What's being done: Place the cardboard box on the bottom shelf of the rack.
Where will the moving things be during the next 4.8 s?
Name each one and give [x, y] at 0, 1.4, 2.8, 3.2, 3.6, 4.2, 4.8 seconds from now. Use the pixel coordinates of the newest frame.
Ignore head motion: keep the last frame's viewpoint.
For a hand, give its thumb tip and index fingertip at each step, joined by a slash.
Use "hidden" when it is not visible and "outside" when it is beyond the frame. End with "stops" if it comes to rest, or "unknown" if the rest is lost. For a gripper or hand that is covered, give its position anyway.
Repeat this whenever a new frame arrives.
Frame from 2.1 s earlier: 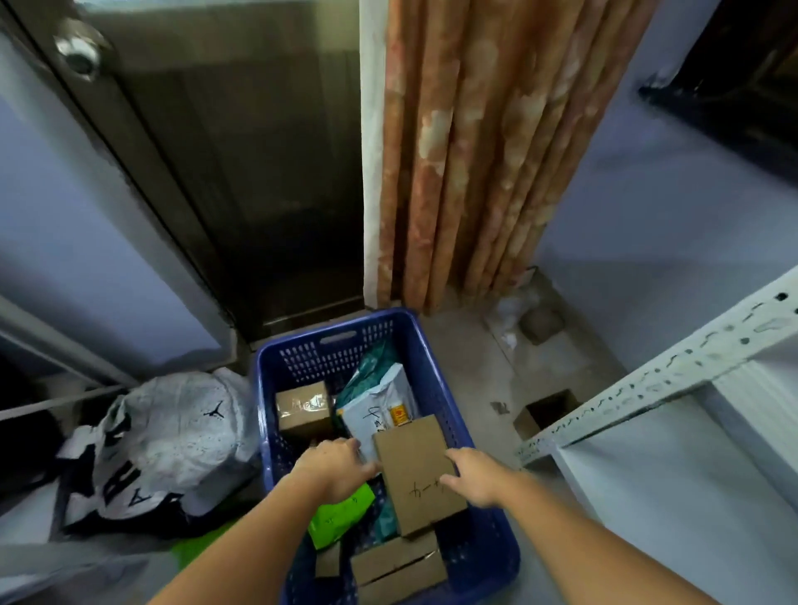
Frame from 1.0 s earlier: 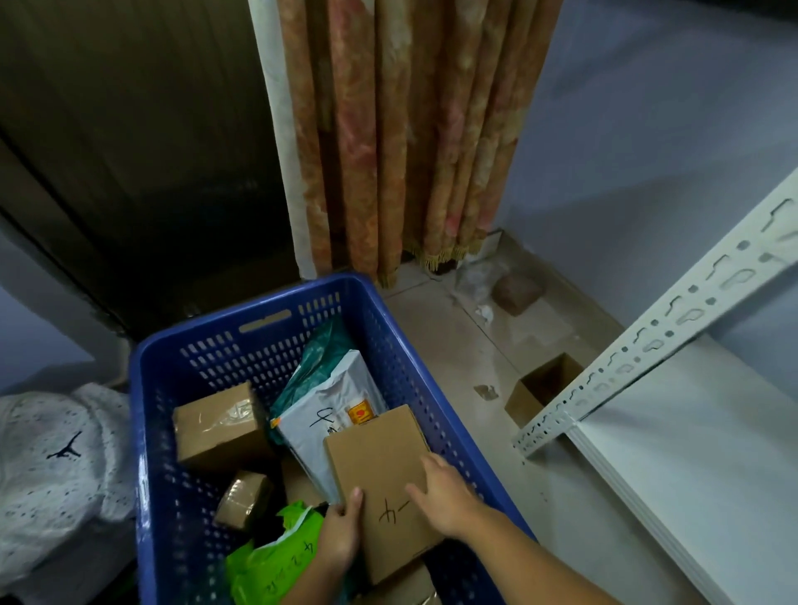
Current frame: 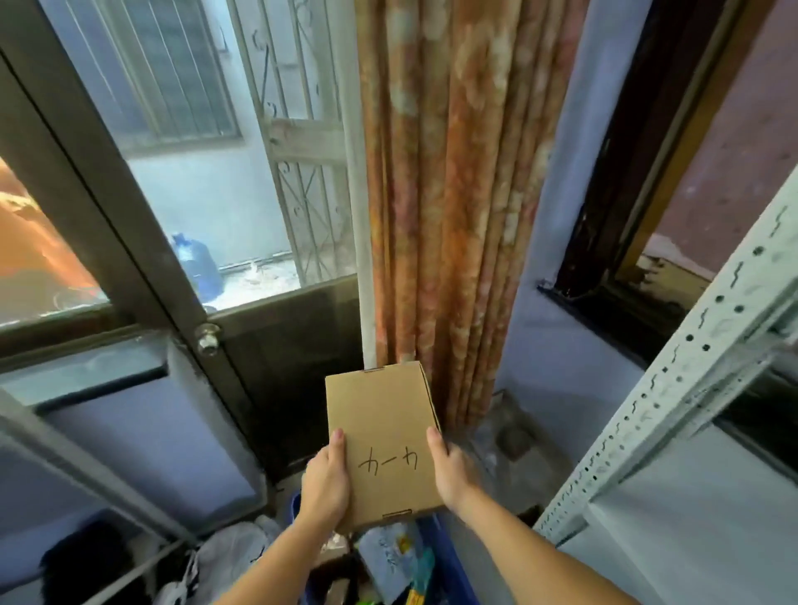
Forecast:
flat cardboard box marked 4-4: [383, 443] [457, 165] hidden hidden hidden hidden hidden
left hand: [334, 431]/[354, 457] [361, 110]/[417, 160] unknown
right hand: [430, 429]/[430, 447] [603, 170]/[551, 252] unknown

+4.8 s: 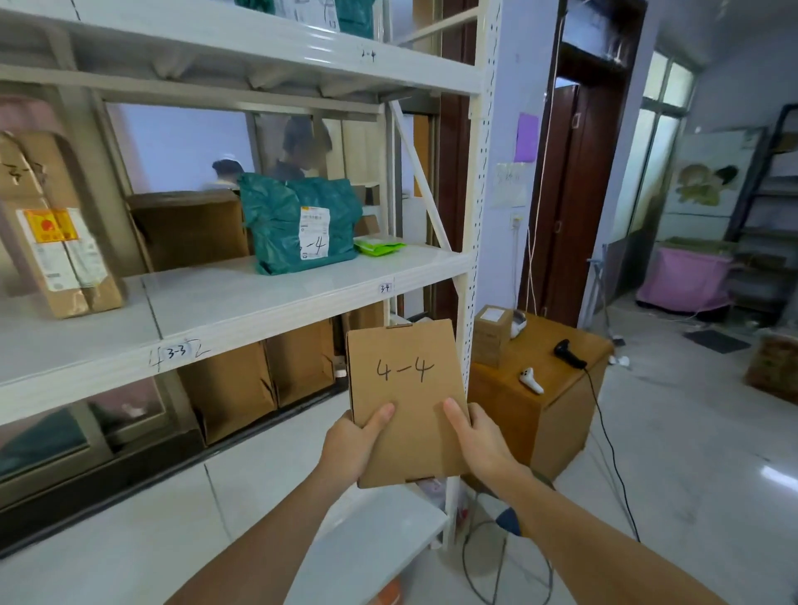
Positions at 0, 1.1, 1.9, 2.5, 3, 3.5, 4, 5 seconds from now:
flat cardboard box marked 4-4: [409, 402] [393, 382] [365, 435] [352, 428] [344, 420] stops
left hand: [391, 400]/[375, 414] [392, 391]/[372, 389] [359, 457]/[346, 448] [343, 446]/[330, 440] [334, 438]/[319, 432] [340, 441]/[324, 429] [340, 439]/[298, 442] [372, 386]/[313, 389]
right hand: [445, 399]/[449, 408] [413, 378]/[412, 374] [391, 446]/[381, 433] [372, 438]/[366, 426] [364, 429]/[360, 419] [364, 426]/[358, 414] [370, 417]/[378, 400] [408, 362]/[395, 353]

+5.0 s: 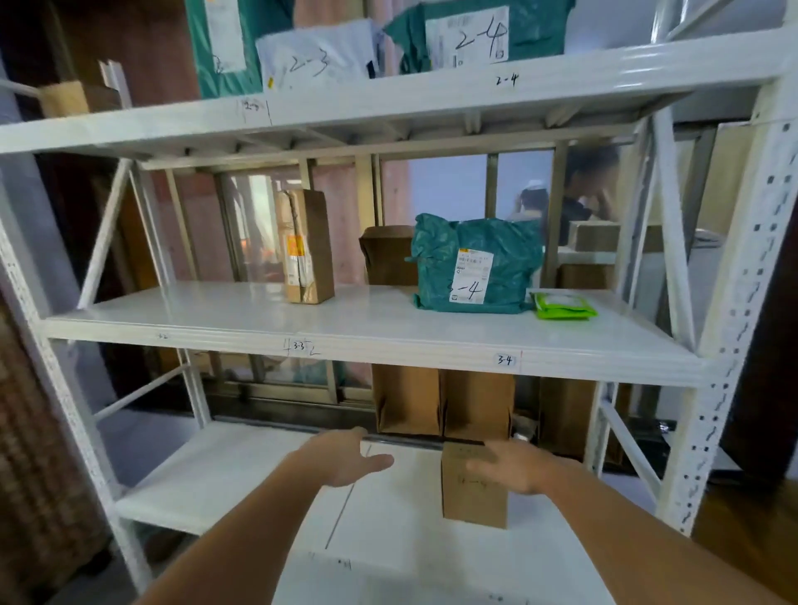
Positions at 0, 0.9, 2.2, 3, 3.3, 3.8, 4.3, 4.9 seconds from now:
left hand: [394, 458]/[362, 427] [27, 524]/outside outside outside outside outside outside outside
right hand: [466, 460]/[483, 443] [144, 476]/[175, 435] outside outside outside outside outside outside

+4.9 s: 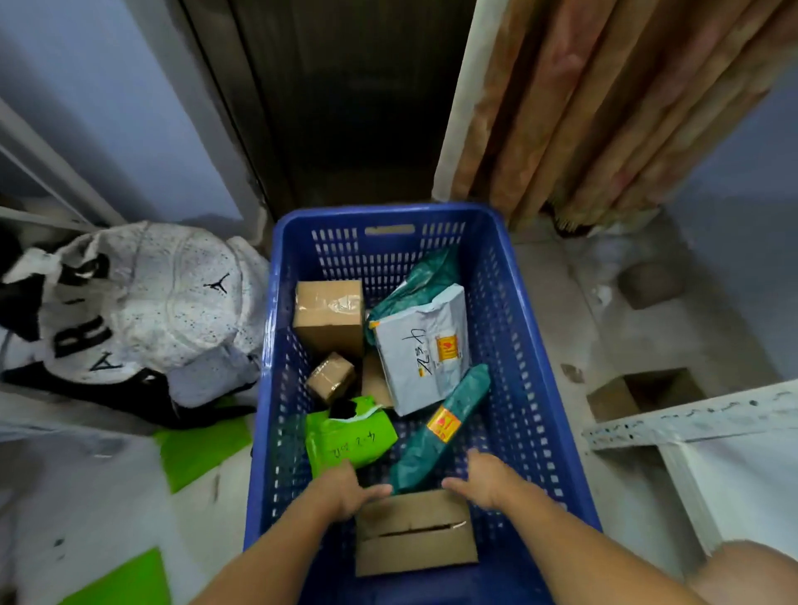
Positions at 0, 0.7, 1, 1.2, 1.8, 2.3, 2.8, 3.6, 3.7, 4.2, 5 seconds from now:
taped cardboard box marked 4-3: [415, 533] [419, 506] [402, 367] hidden hidden hidden hidden hidden hidden hidden hidden
left hand: [398, 488]/[354, 470] [384, 477]/[354, 502] [290, 255]/[249, 359] unknown
right hand: [442, 477]/[472, 456] [440, 451]/[480, 453] [492, 286]/[521, 334] unknown

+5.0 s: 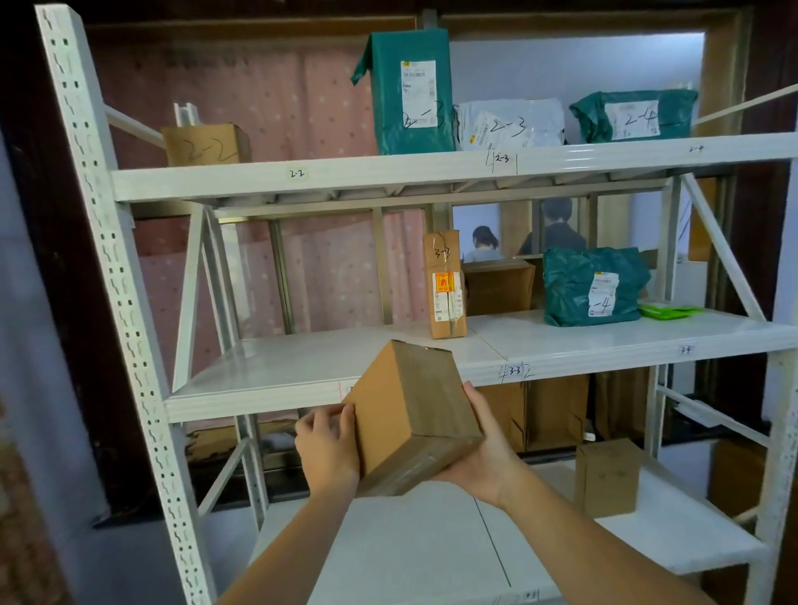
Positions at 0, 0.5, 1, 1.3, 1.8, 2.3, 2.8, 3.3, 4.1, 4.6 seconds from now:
taped cardboard box marked 4-3: [409, 418] [380, 426] [359, 426] [381, 417] [401, 424] [483, 450] [526, 509] [539, 524] [485, 525] [467, 530]
left hand: [346, 405]/[342, 410] [354, 405]/[378, 423] [287, 410]/[334, 415] [301, 406]/[335, 409] [355, 401]/[357, 406] [436, 424]/[438, 418] [486, 476]/[482, 472] [503, 495]/[498, 501] [459, 522]/[451, 522] [447, 544]/[434, 533]
right hand: [465, 382]/[423, 398] [408, 394]/[396, 401] [411, 406]/[411, 402] [421, 400]/[415, 398] [440, 410]/[443, 389] [527, 414]/[527, 413] [580, 470]/[569, 483] [572, 483]/[565, 494] [510, 507]/[507, 508] [494, 529]/[491, 520]

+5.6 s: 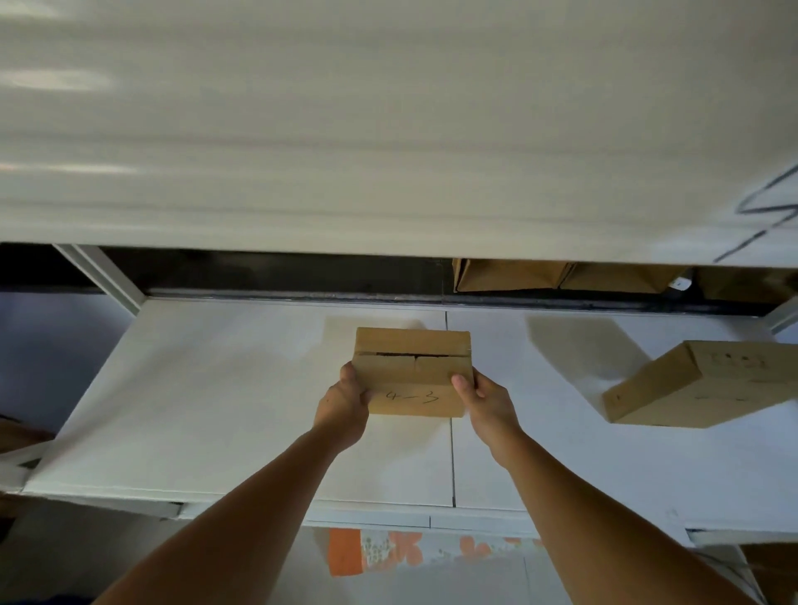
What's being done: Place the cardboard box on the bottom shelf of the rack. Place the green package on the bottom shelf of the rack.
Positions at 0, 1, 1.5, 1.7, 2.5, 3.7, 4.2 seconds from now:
left hand: [367, 387]/[354, 369] [365, 370]/[332, 331] [374, 371]/[335, 296] [439, 466]/[367, 315] unknown
right hand: [455, 374]/[451, 368] [471, 359]/[493, 341] [586, 364]/[614, 305] [749, 447]/[738, 320] unknown

